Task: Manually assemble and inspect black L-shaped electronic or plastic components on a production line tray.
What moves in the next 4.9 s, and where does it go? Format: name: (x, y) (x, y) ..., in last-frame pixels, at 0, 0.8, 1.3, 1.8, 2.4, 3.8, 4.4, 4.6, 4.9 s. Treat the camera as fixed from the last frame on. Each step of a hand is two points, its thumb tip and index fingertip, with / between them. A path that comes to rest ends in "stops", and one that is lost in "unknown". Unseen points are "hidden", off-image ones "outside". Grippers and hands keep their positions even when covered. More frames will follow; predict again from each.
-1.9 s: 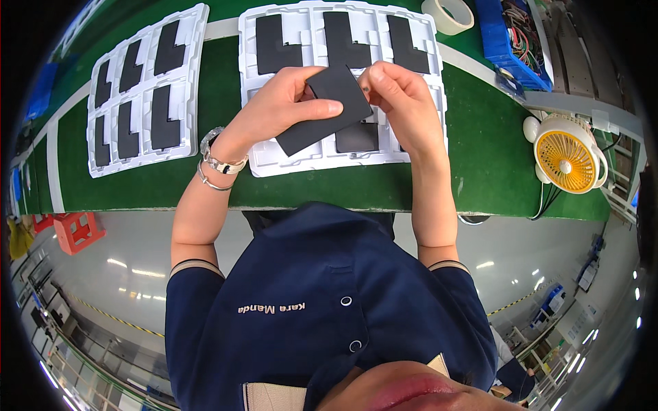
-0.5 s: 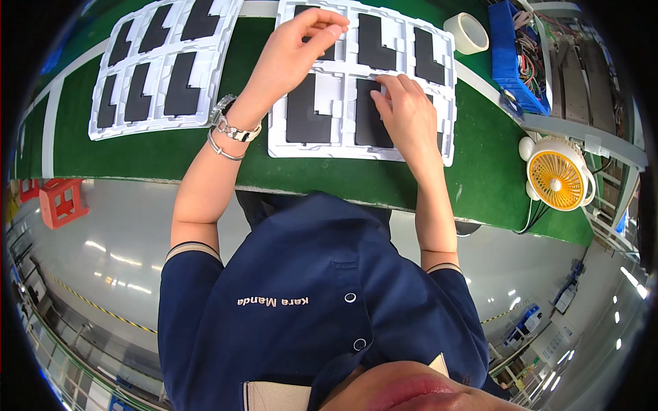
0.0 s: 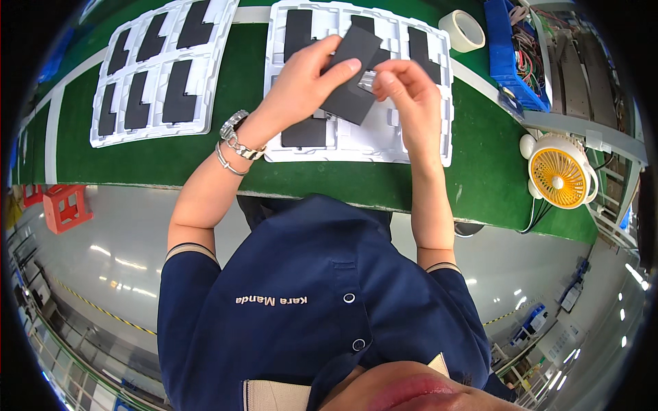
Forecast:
black L-shaped component: (350, 78) (347, 79) (346, 71) (381, 104) (352, 89) (353, 116) (386, 121) (368, 119) (374, 134)
black L-shaped component: (434, 138) (434, 138) (434, 138) (434, 138) (434, 138) (434, 138) (434, 138) (434, 138) (419, 127)
left hand: (360, 66)/(343, 64) (354, 68)/(342, 68) (349, 66)/(338, 64) (366, 106)/(364, 100) (363, 86)/(356, 79) (364, 123)/(358, 116) (363, 90)/(359, 53) (360, 109)/(369, 66) (359, 112)/(372, 69)
right hand: (381, 74)/(378, 70) (369, 87)/(359, 95) (365, 95)/(365, 100) (409, 79)/(408, 72) (385, 87)/(383, 75) (380, 97)/(377, 107) (409, 134)/(411, 116) (392, 131)/(399, 117) (429, 105)/(436, 97)

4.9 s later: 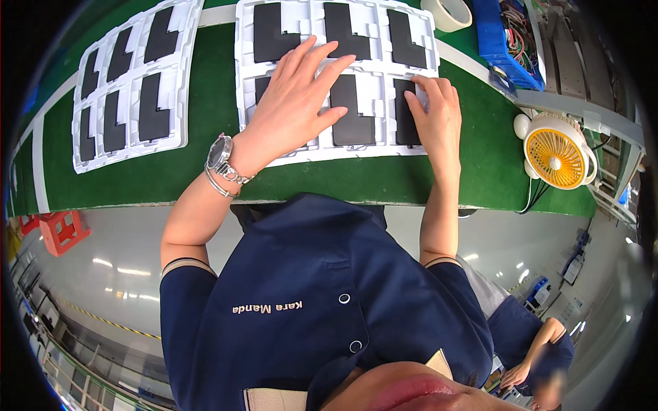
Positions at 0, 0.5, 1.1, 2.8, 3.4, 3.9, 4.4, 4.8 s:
black L-shaped component: (406, 115) (330, 73) (321, 77) (348, 114) (331, 95) (338, 100) (340, 109) (340, 119)
left hand: (340, 105)/(350, 59) (329, 91)/(317, 68) (318, 73)/(317, 62) (347, 99)/(344, 90) (341, 86)/(328, 77) (344, 94)/(333, 83) (347, 109)/(344, 95) (343, 122)/(335, 111)
right hand: (416, 91)/(423, 82) (351, 67)/(359, 51) (333, 96)/(338, 92) (362, 84)/(360, 77) (366, 84)/(367, 75) (374, 73)/(366, 81) (372, 80)/(365, 97) (357, 95)/(355, 101)

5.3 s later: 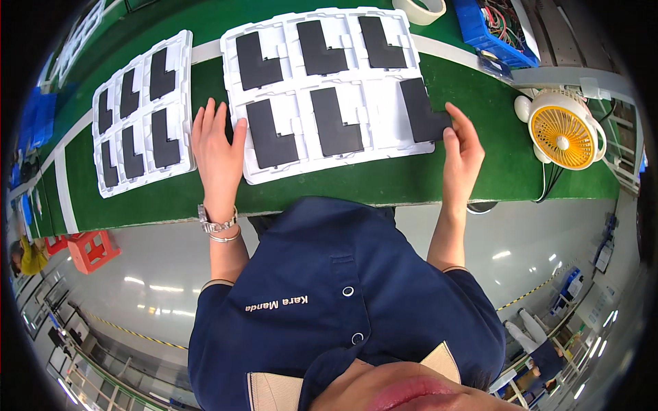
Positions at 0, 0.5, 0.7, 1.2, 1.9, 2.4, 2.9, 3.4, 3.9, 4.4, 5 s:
black L-shaped component: (268, 138) (271, 131) (257, 131) (113, 185) (112, 158) (112, 159) (108, 166) stops
black L-shaped component: (333, 125) (342, 121) (332, 120) (140, 152) (139, 146) (137, 144) (132, 153) stops
black L-shaped component: (422, 113) (400, 114) (393, 117) (185, 113) (177, 132) (173, 126) (165, 136) stops
white six-slot plastic tray: (325, 84) (325, 77) (312, 71) (137, 112) (149, 108) (147, 107) (139, 115) stops
black L-shaped component: hidden hidden hidden (254, 64) (258, 65) (276, 64) (328, 99) (316, 110) (298, 101) (298, 110) (305, 106)
left hand: (240, 118)/(223, 101) (244, 118)/(228, 89) (218, 119)/(201, 86) (93, 186)/(91, 169) (96, 149)/(94, 141) (97, 152)/(95, 144) (95, 158)/(92, 151) (323, 112)/(317, 92) (308, 95)/(305, 85) (307, 98)/(312, 97) (317, 105)/(306, 94)
right hand: (442, 130)/(444, 108) (421, 128)/(424, 109) (447, 124)/(460, 103) (418, 90)/(414, 77) (263, 46)/(263, 30) (284, 47)/(292, 29) (336, 85)/(336, 66) (327, 84)/(322, 74) (319, 107)/(320, 106) (317, 119)/(318, 117) (319, 111)/(326, 120)

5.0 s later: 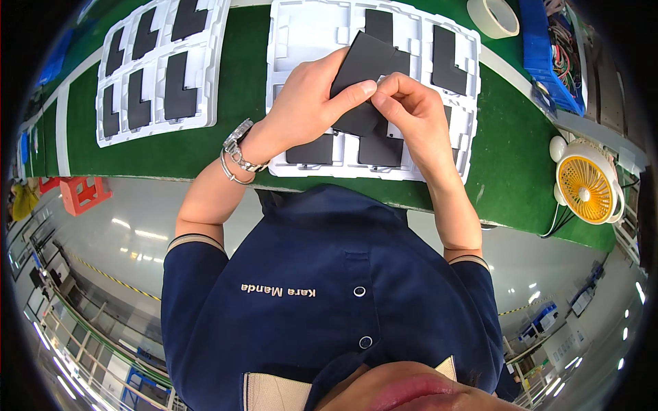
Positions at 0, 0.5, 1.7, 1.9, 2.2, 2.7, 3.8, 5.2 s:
black L-shaped component: (362, 85) (367, 74) (364, 85) (359, 84) (368, 87) (375, 89) (374, 48) (301, 21)
black L-shaped component: (380, 27) (380, 27) (380, 27) (380, 27) (380, 27) (380, 27) (380, 27) (343, 71)
left hand: (375, 88)/(361, 71) (357, 65)/(362, 64) (370, 88)/(363, 89) (367, 87)/(359, 86) (369, 93)/(361, 91) (372, 103)/(364, 102) (323, 33)/(318, 5) (356, 58)/(342, 58)
right hand: (374, 95)/(377, 106) (397, 82)/(399, 79) (403, 82)/(406, 71) (400, 83)/(400, 72) (413, 74)/(404, 73) (408, 80)/(405, 87) (405, 58)/(396, 38) (375, 70)/(382, 38)

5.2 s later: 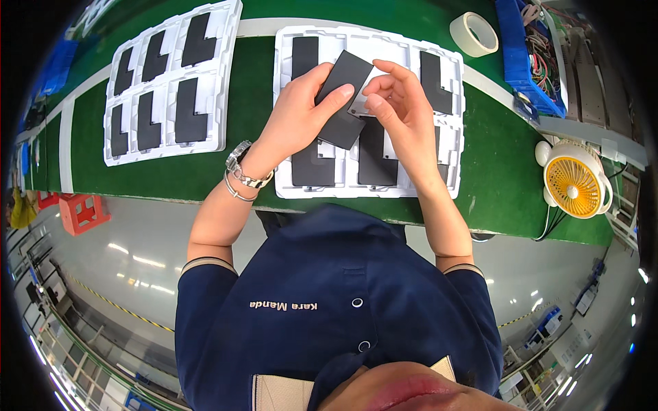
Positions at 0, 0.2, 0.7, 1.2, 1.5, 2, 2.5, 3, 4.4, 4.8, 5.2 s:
black L-shaped component: (342, 101) (338, 95) (335, 98) (342, 99) (342, 100) (341, 84) (354, 111) (353, 108) (363, 134) (363, 149) (400, 70)
left hand: (353, 88)/(339, 88) (345, 83)/(323, 91) (347, 84)/(329, 94) (350, 88)/(332, 90) (352, 92)/(329, 93) (332, 77)/(335, 72) (363, 115)/(359, 99) (361, 109)/(360, 94) (363, 143)/(367, 127) (362, 152)/(362, 141) (345, 87)/(349, 64)
right hand: (370, 98)/(375, 69) (361, 108)/(362, 89) (355, 118)/(352, 111) (359, 106)/(357, 114) unknown

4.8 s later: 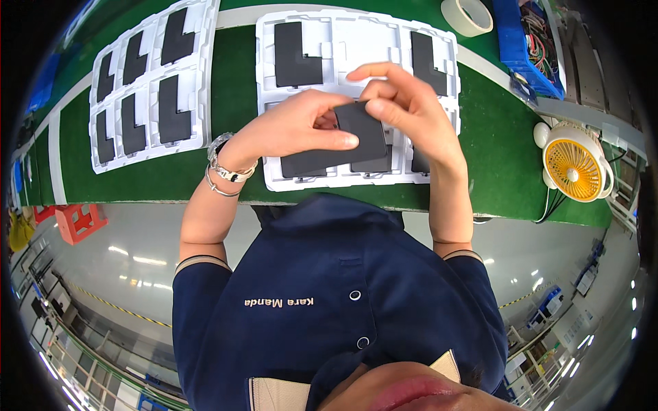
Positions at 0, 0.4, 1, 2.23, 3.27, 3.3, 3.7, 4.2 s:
black L-shaped component: (350, 138) (389, 51) (365, 52) stops
black L-shaped component: (426, 63) (426, 63) (425, 66) (331, 94) (333, 84) (330, 81) (375, 120) (344, 103)
left hand: (353, 139)/(352, 127) (331, 71)/(334, 48) (357, 114)/(361, 78) (344, 84)/(342, 85) (335, 77)/(334, 73) (330, 73)/(332, 69) (363, 113)/(367, 110) (352, 95)/(351, 80)
right hand: (370, 94)/(355, 92) (408, 68)/(406, 54) (428, 43)/(433, 37) (356, 103)/(354, 105) (355, 98)/(364, 105) (354, 100)/(363, 106) (378, 90)/(377, 80) (375, 90)/(380, 76)

